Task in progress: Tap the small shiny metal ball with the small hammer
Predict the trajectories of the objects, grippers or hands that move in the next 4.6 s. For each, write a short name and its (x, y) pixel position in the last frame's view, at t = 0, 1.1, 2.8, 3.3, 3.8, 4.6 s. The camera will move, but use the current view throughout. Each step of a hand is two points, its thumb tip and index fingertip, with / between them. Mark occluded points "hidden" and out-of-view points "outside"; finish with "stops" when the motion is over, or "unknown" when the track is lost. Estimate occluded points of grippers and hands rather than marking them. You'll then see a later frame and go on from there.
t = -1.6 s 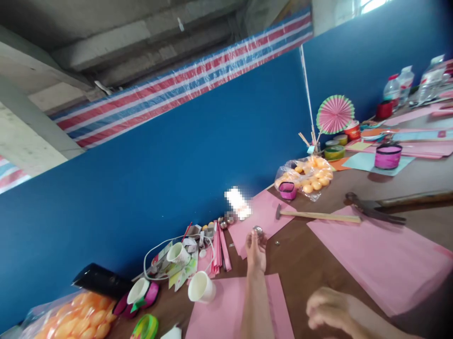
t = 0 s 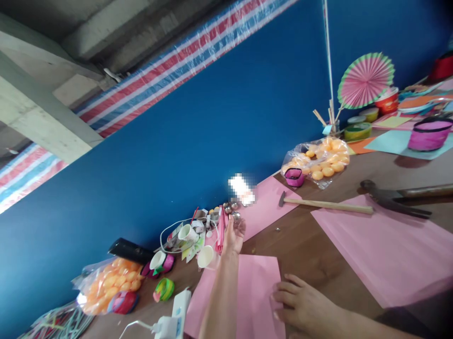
small shiny metal ball: (236, 218) (246, 251) (230, 266) (254, 227) (245, 228) (255, 215)
left hand: (232, 216)/(236, 216) (241, 251)/(245, 250) (222, 269)/(228, 263) (249, 224)/(253, 225) (240, 224)/(244, 226) (252, 213)/(253, 215)
right hand: outside/(278, 319) (304, 241)/(302, 240) unknown

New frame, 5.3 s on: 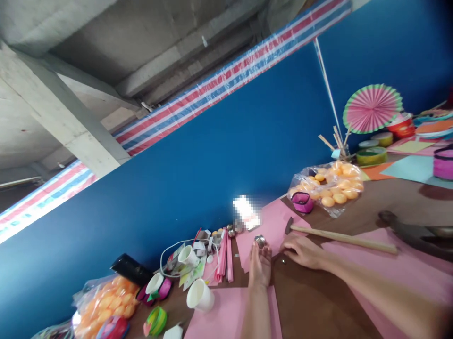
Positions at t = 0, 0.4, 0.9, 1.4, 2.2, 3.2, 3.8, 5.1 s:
small shiny metal ball: (260, 242) (263, 243) (264, 243) (266, 243) (268, 241) (271, 243) (272, 244) (275, 245)
left hand: (256, 241)/(259, 241) (259, 242)/(262, 242) (261, 243)/(261, 242) (263, 245)/(262, 237) (266, 245)/(262, 236) (271, 246)/(266, 234) (276, 249)/(269, 236) (281, 252)/(273, 238)
right hand: (286, 250)/(281, 254) (286, 257)/(282, 258) (285, 260)/(283, 262) (285, 258)/(285, 260) (283, 245)/(283, 248) (281, 240)/(284, 246) (281, 242)/(283, 245) (280, 245)/(283, 249)

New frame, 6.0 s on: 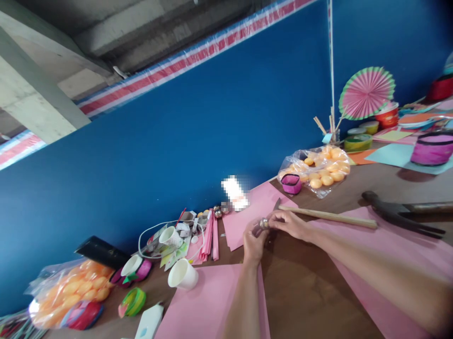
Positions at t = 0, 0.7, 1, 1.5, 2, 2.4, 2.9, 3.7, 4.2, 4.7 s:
left hand: (269, 230)/(262, 217) (270, 230)/(263, 218) (270, 230)/(264, 219) (270, 231)/(264, 219) (271, 231)/(265, 219) (271, 232)/(266, 220) (266, 226)/(263, 216) (262, 225)/(261, 218) (267, 228)/(262, 222) (260, 224)/(259, 220)
right hand: (270, 223)/(272, 228) (269, 224)/(272, 228) (270, 225)/(271, 228) (270, 225)/(272, 225) (269, 225)/(271, 225) (269, 225)/(270, 225) (268, 221)/(267, 219) (268, 224)/(261, 216) (269, 228)/(261, 218) (268, 224)/(262, 215)

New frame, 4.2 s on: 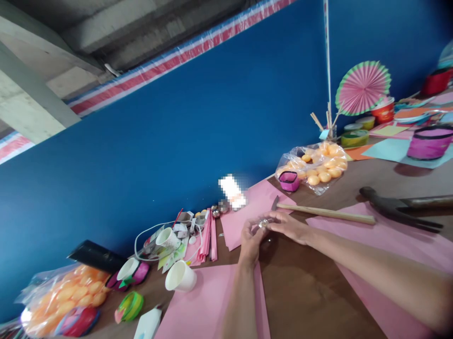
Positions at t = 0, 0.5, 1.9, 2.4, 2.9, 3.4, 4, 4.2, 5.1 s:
left hand: (265, 227)/(260, 221) (258, 223)/(257, 219) stops

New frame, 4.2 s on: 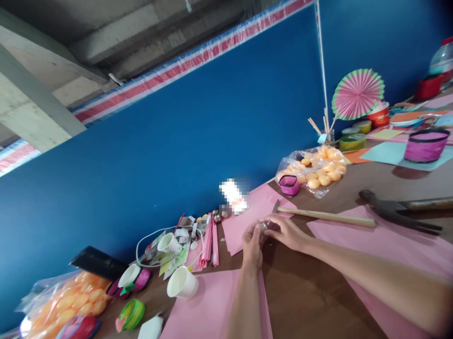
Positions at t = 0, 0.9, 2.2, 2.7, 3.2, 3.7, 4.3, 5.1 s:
small hammer with light wooden handle: (317, 215) (317, 215) (317, 215) (318, 215) (311, 205) (299, 206) stops
left hand: (259, 226)/(262, 220) (260, 227)/(262, 220) (268, 231)/(262, 218) (257, 227)/(252, 218) (258, 226)/(252, 220) (260, 226)/(259, 218) (263, 227)/(260, 218) (265, 230)/(256, 219)
right hand: (267, 231)/(260, 221) (267, 222)/(262, 221) (267, 223)/(268, 226) (285, 208)/(280, 202) (285, 207)/(278, 205) (277, 211)/(267, 206) stops

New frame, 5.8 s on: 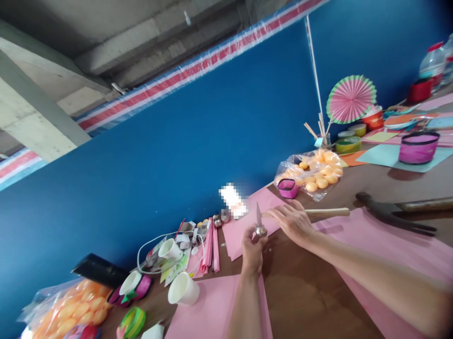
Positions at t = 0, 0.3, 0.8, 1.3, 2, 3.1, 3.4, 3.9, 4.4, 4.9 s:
small shiny metal ball: (260, 232) (261, 232) (262, 229) (257, 230) (250, 226) (256, 228) (250, 229) (247, 231) (257, 231) (259, 230)
small hammer with light wooden handle: (299, 213) (299, 212) (296, 213) (296, 213) (316, 216) stops
left hand: (268, 238)/(258, 226) (268, 238)/(258, 225) (266, 234)/(261, 223) (261, 232)/(258, 226) (252, 229)/(249, 224) (258, 231)/(251, 222) (242, 228)/(250, 226) (236, 231)/(244, 226) (249, 229)/(258, 226) (258, 231)/(257, 224)
right hand: (276, 215)/(269, 212) (276, 214)/(268, 212) (274, 219)/(265, 216) (274, 219)/(265, 216) (287, 210)/(285, 210) (271, 230)/(271, 232) (270, 227)/(272, 230) stops

